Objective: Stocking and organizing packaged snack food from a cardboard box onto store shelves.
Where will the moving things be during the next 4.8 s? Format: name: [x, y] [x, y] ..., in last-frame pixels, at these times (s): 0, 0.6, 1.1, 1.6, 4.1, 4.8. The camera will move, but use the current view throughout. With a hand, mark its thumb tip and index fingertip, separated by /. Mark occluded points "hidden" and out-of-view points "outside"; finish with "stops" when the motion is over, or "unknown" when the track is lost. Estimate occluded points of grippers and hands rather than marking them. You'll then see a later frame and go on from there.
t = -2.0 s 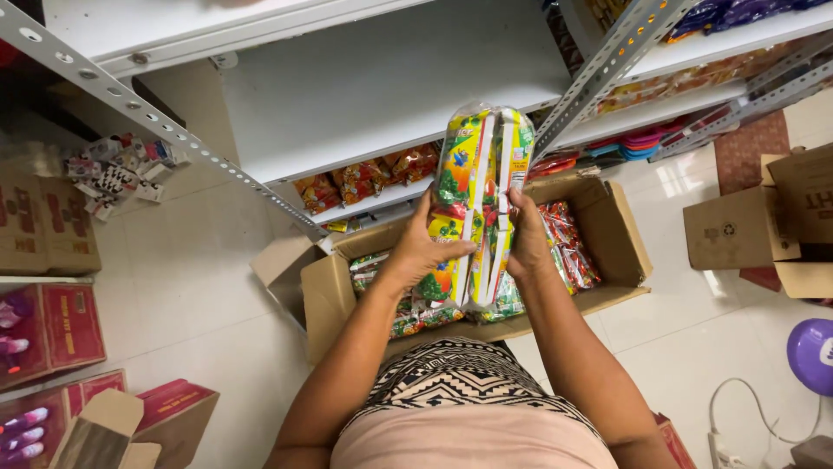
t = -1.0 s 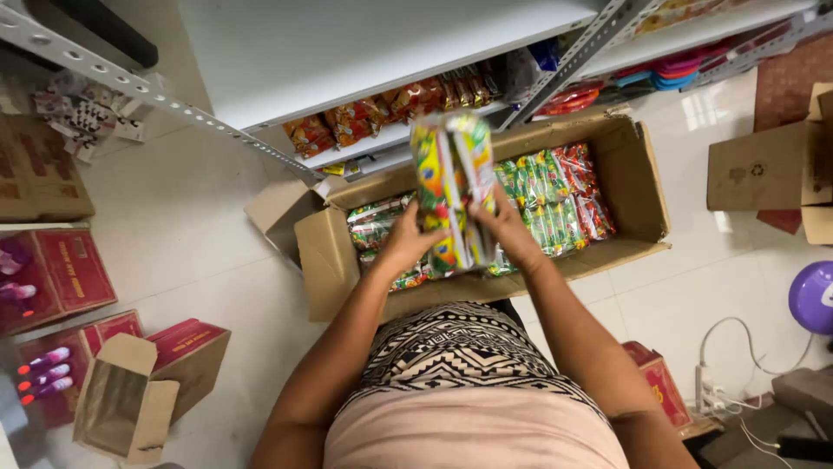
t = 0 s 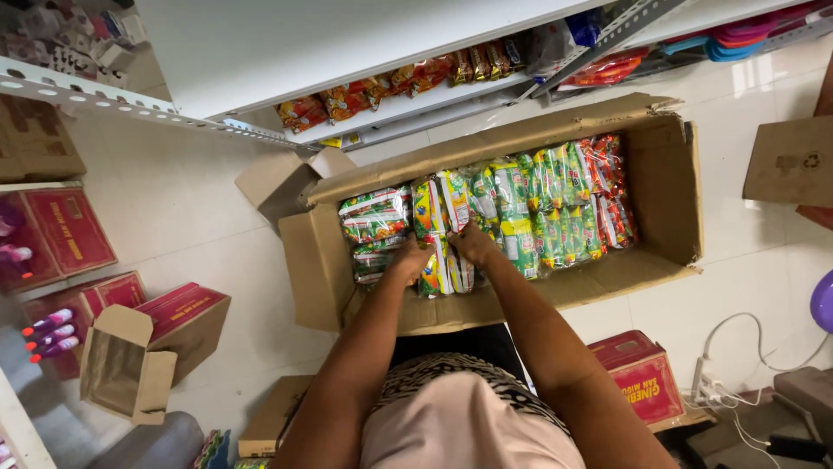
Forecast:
green and yellow snack multipack: [442, 232] [435, 221] [437, 228] [435, 251] stops
left hand: [437, 246]/[418, 237] [434, 272]/[426, 270] [430, 266]/[415, 264] [456, 241]/[455, 192] [427, 141]/[422, 108] unknown
right hand: [447, 236]/[459, 220] [441, 193]/[444, 160] [483, 242]/[487, 212] [502, 247]/[501, 210] unknown

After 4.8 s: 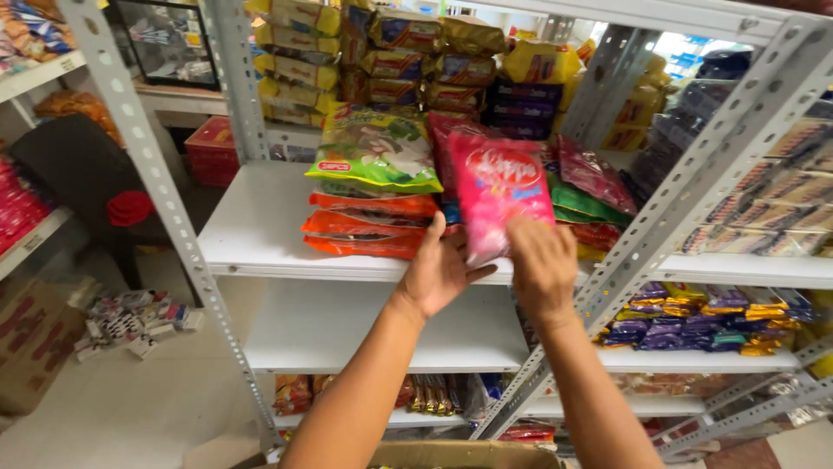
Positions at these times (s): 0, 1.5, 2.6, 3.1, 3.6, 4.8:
pink Lipps candy bag: [501, 193] [396, 389] [347, 409] [339, 415] [361, 419] outside
left hand: [438, 216]/[486, 220] [383, 374]/[395, 369] [341, 399]/[380, 375] [317, 400]/[357, 377] [341, 422]/[372, 421] outside
right hand: [517, 237]/[514, 221] [444, 407]/[447, 377] [315, 450]/[332, 400] outside/[302, 456] [365, 443]/[378, 418] outside

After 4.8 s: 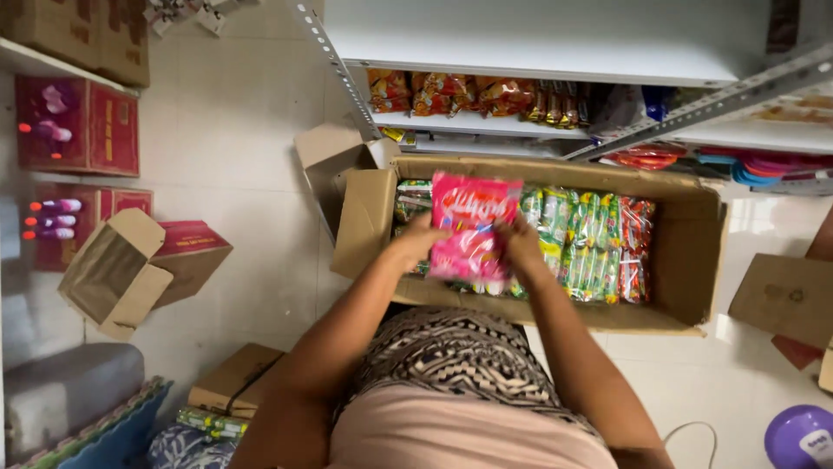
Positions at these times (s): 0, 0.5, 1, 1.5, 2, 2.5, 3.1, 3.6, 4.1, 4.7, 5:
pink Lipps candy bag: [471, 228] [436, 222] [428, 209] [414, 216] stops
pink Lipps candy bag: hidden hidden hidden hidden hidden hidden hidden hidden hidden outside [755, 125]
left hand: [453, 233]/[456, 221] [424, 241]/[420, 229] [415, 238]/[397, 220] [430, 266]/[427, 227] [418, 266]/[430, 241] [471, 192]/[476, 184] unknown
right hand: [497, 220]/[497, 214] [455, 238]/[454, 229] [434, 236]/[452, 226] [439, 251]/[434, 215] [455, 251]/[457, 242] outside unknown

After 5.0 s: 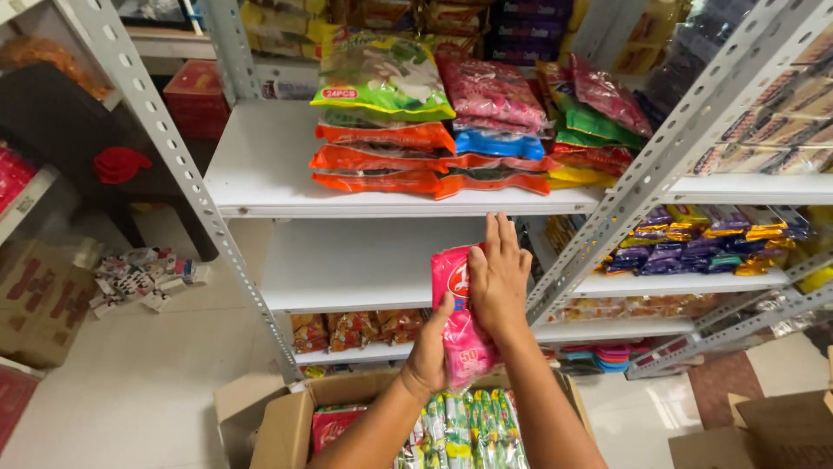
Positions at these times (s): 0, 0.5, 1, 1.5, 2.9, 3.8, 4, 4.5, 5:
pink Lipps candy bag: [465, 313] [417, 326] [441, 314] [393, 357] [425, 343] outside outside [346, 464] [333, 454]
left hand: [446, 292]/[493, 290] [386, 309]/[423, 304] [394, 315]/[377, 287] [356, 337]/[398, 311] [390, 334]/[418, 319] outside outside outside outside/[338, 459]
right hand: [474, 254]/[488, 218] [453, 282]/[464, 253] [456, 338]/[464, 313] [366, 347]/[378, 303] [462, 329]/[452, 318] outside outside outside/[372, 451] outside/[344, 451]

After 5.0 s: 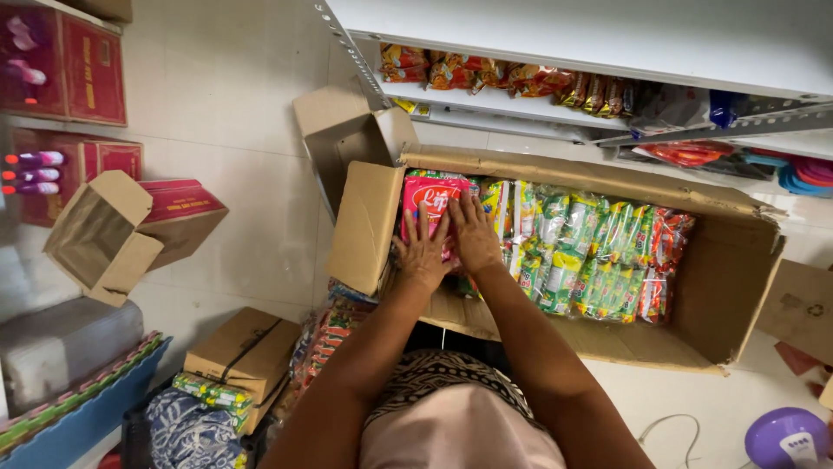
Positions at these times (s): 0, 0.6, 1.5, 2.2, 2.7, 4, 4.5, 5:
pink Lipps candy bag: hidden hidden hidden hidden hidden [779, 307] [642, 279] [633, 226]
left hand: [457, 265]/[445, 208] [450, 248]/[448, 197] [632, 171]/[639, 165] unknown
right hand: [459, 234]/[453, 199] [475, 229]/[477, 229] unknown

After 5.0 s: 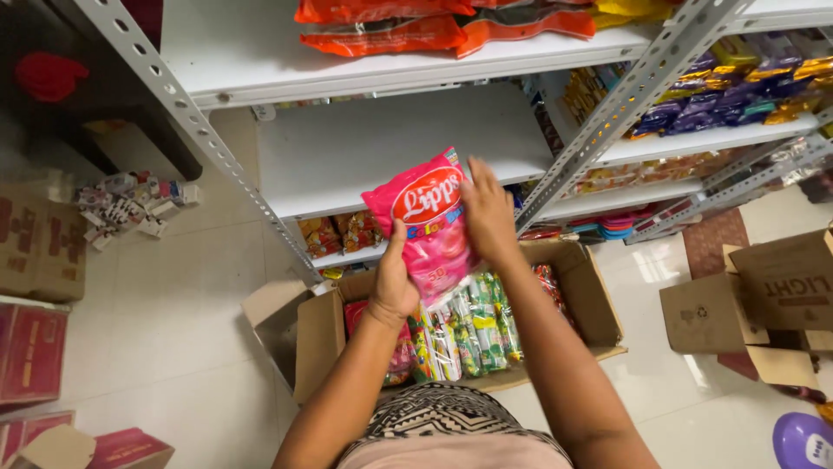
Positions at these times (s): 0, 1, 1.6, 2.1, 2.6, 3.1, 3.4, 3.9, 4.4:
pink Lipps candy bag: [429, 225] [408, 245] [382, 232] [438, 235] [403, 345] [374, 333] [369, 324] [363, 310] [363, 310]
left hand: [396, 218]/[431, 207] [354, 235]/[393, 195] [347, 223]/[387, 204] [398, 244]/[401, 232] [386, 362]/[385, 355] [371, 358]/[340, 347] [377, 367]/[347, 342] [391, 370]/[372, 323] [395, 348]/[386, 322]
right hand: [460, 190]/[478, 156] [363, 232]/[377, 184] [367, 292]/[376, 241] [463, 231]/[454, 220] [427, 353]/[426, 348] [401, 362]/[407, 332] [399, 361]/[405, 330] [413, 346]/[408, 333] [416, 256]/[413, 250]

